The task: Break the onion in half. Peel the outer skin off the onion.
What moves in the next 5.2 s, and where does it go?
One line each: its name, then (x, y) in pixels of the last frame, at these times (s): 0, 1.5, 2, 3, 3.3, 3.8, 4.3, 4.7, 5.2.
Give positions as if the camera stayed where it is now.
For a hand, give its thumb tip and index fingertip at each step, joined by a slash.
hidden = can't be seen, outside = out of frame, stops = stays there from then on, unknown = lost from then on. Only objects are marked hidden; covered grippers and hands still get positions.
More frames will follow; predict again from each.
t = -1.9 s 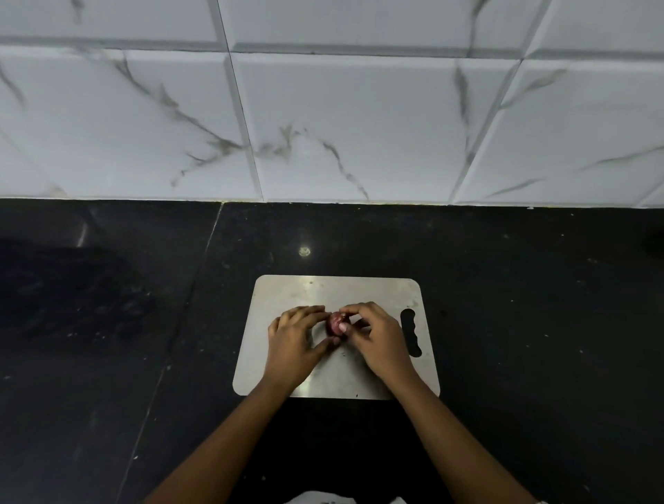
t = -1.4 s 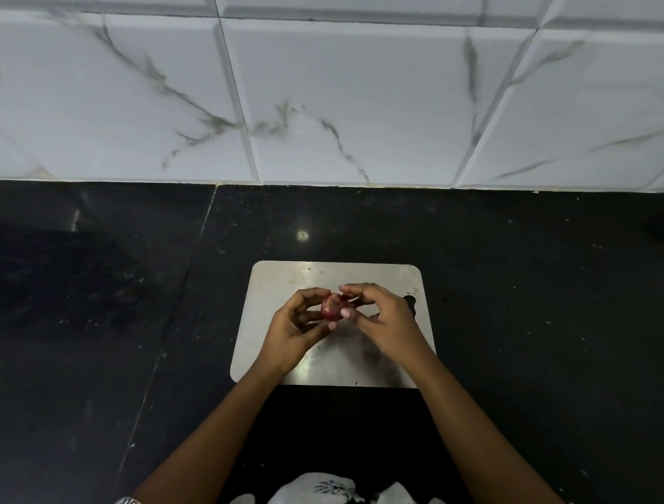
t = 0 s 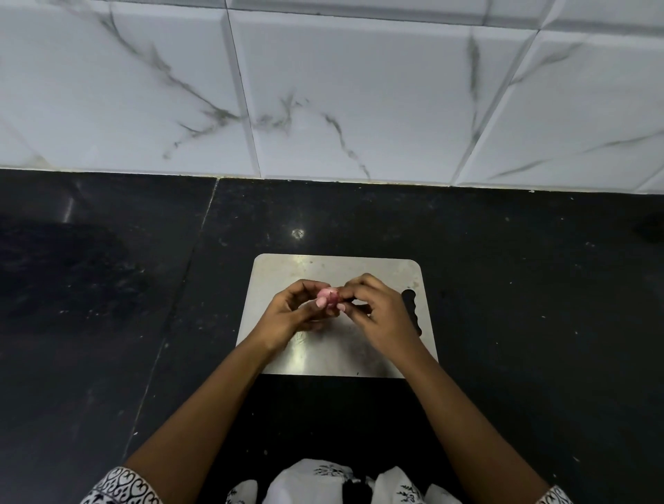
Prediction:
small red onion: (328, 300) (306, 280) (314, 287) (321, 294) (322, 296) stops
left hand: (328, 297)/(330, 288) (291, 276)/(308, 273) (309, 288)/(315, 273) (316, 285)/(326, 283) (316, 291)/(325, 281) (313, 289)/(324, 282) (325, 303)/(330, 284) (321, 308)/(328, 282) (323, 310)/(325, 281)
right hand: (341, 303)/(334, 294) (378, 313)/(357, 300) (333, 281)/(324, 265) (337, 302)/(342, 298) (338, 295)/(337, 293) (333, 291)/(333, 286) (336, 294)/(336, 298) (336, 290)/(331, 298) (329, 295)/(330, 292)

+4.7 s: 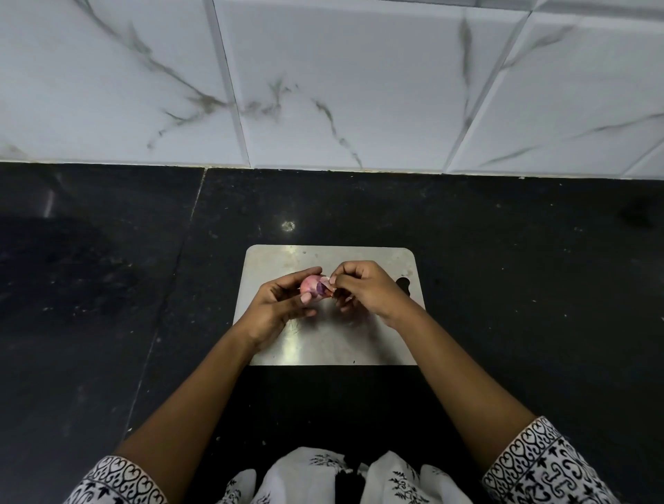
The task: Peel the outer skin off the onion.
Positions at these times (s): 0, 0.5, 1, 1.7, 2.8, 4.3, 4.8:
left hand: (316, 298)/(322, 271) (318, 300)/(320, 270) (318, 305)/(314, 273) (316, 301)/(313, 273) (321, 301)/(323, 287) (314, 289)/(320, 270) (316, 298)/(325, 278)
right hand: (330, 279)/(326, 287) (324, 285)/(325, 281) (338, 284)/(339, 284) (343, 283)/(335, 276) (322, 304)/(322, 299) (317, 284)/(314, 270) (318, 289)/(324, 284)

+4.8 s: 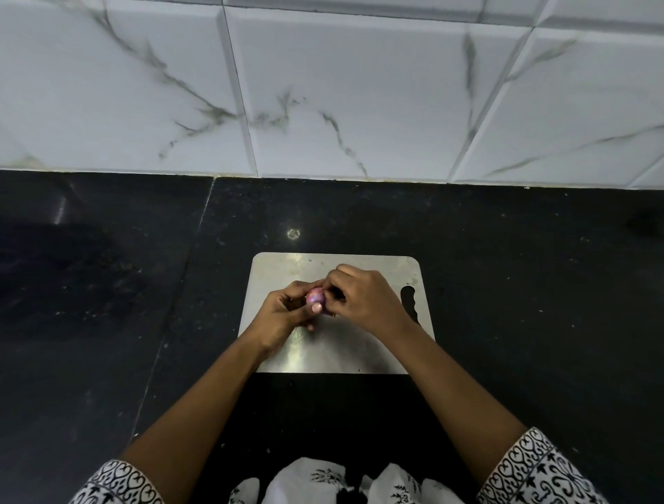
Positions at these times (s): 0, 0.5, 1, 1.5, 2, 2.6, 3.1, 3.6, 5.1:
small red onion: (316, 299) (321, 296) (318, 296) (314, 294) (309, 293) (309, 292) (296, 277) (305, 286) (315, 285)
papery onion skin: hidden hidden hidden hidden hidden hidden (343, 285) (330, 308) (330, 308)
left hand: (322, 306)/(330, 286) (320, 313)/(324, 278) (324, 308)/(325, 283) (317, 304)/(322, 278) (318, 296)/(318, 271) (312, 296)/(316, 276) (283, 275)/(310, 273) (297, 284)/(315, 270) (318, 290)/(318, 268)
right hand: (323, 297)/(329, 291) (338, 282)/(334, 285) (329, 290)/(330, 288) (334, 283)/(335, 281) (320, 287)/(319, 282) (338, 279)/(334, 275) (351, 274)/(340, 267) (315, 283)/(313, 267) (328, 285)/(327, 271)

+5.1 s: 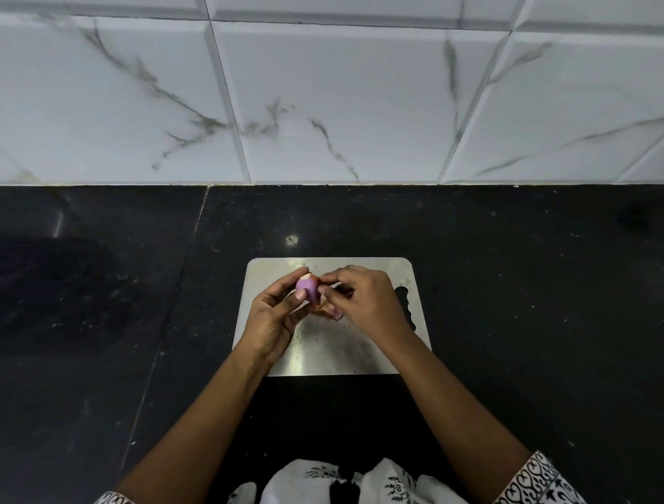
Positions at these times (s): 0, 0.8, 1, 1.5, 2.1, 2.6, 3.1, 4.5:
small red onion: (307, 288) (314, 296) (309, 297) (288, 291) (282, 293) (292, 295) (289, 296) (295, 296)
left hand: (309, 292)/(310, 271) (316, 305)/(319, 279) (307, 307)/(314, 280) (292, 295)/(297, 274) (270, 296)/(292, 276) (281, 294)/(300, 275) (283, 293)/(292, 280) (291, 300)/(299, 279)
right hand: (320, 287)/(319, 274) (321, 291)/(330, 292) (324, 285)/(321, 290) (298, 281)/(301, 278) (337, 273)/(335, 265) (301, 289)/(298, 273) (299, 290)/(300, 281) (308, 290)/(316, 286)

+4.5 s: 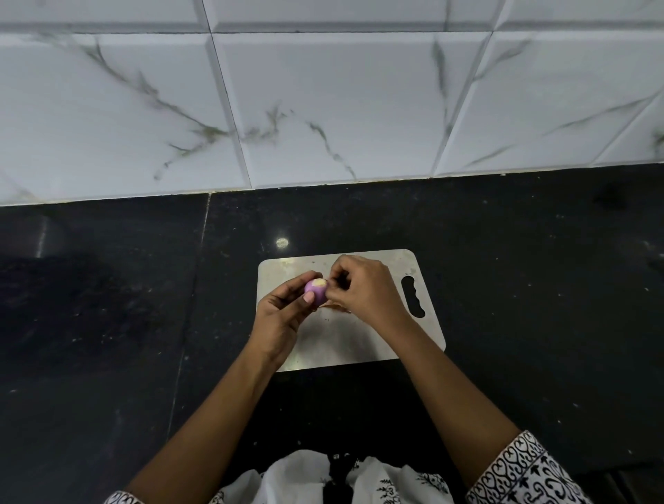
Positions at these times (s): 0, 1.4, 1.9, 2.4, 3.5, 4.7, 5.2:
small red onion: (315, 291) (309, 285) (315, 290) (312, 281) (311, 284) (310, 278) (312, 273)
left hand: (315, 294)/(316, 274) (298, 277)/(319, 279) (313, 282)/(318, 281) (317, 287)/(310, 269) (309, 280)/(316, 270) (306, 262)/(316, 262) (317, 274)/(315, 258)
right hand: (326, 284)/(333, 280) (324, 283)/(319, 264) (323, 281)/(327, 275) (326, 277)/(328, 274) (323, 275)/(320, 269) (324, 270)/(316, 267) (325, 257)/(319, 251)

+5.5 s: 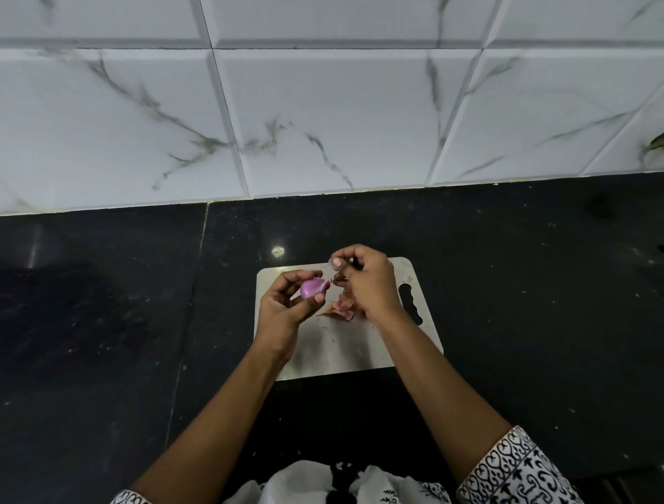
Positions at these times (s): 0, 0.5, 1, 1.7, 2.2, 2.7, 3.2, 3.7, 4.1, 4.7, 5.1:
small red onion: (312, 288) (309, 292) (314, 296) (313, 281) (313, 279) (325, 278) (318, 280) (303, 289) (309, 289) stops
left hand: (323, 299)/(316, 275) (318, 295)/(312, 279) (324, 303)/(318, 282) (323, 287)/(310, 264) (322, 296)/(312, 269) (298, 255)/(328, 273) (329, 296)/(318, 270) (317, 300)/(301, 277) (321, 303)/(308, 278) (324, 308)/(311, 282) (314, 285)/(310, 273)
right hand: (337, 260)/(332, 256) (329, 280)/(324, 266) (317, 290)/(323, 278) (331, 275)/(326, 277) (332, 276)/(329, 277) (337, 266)/(333, 267) (334, 268)/(331, 271) (352, 283)/(346, 282) (330, 286)/(325, 277) (339, 269)/(334, 270) (347, 279)/(336, 276)

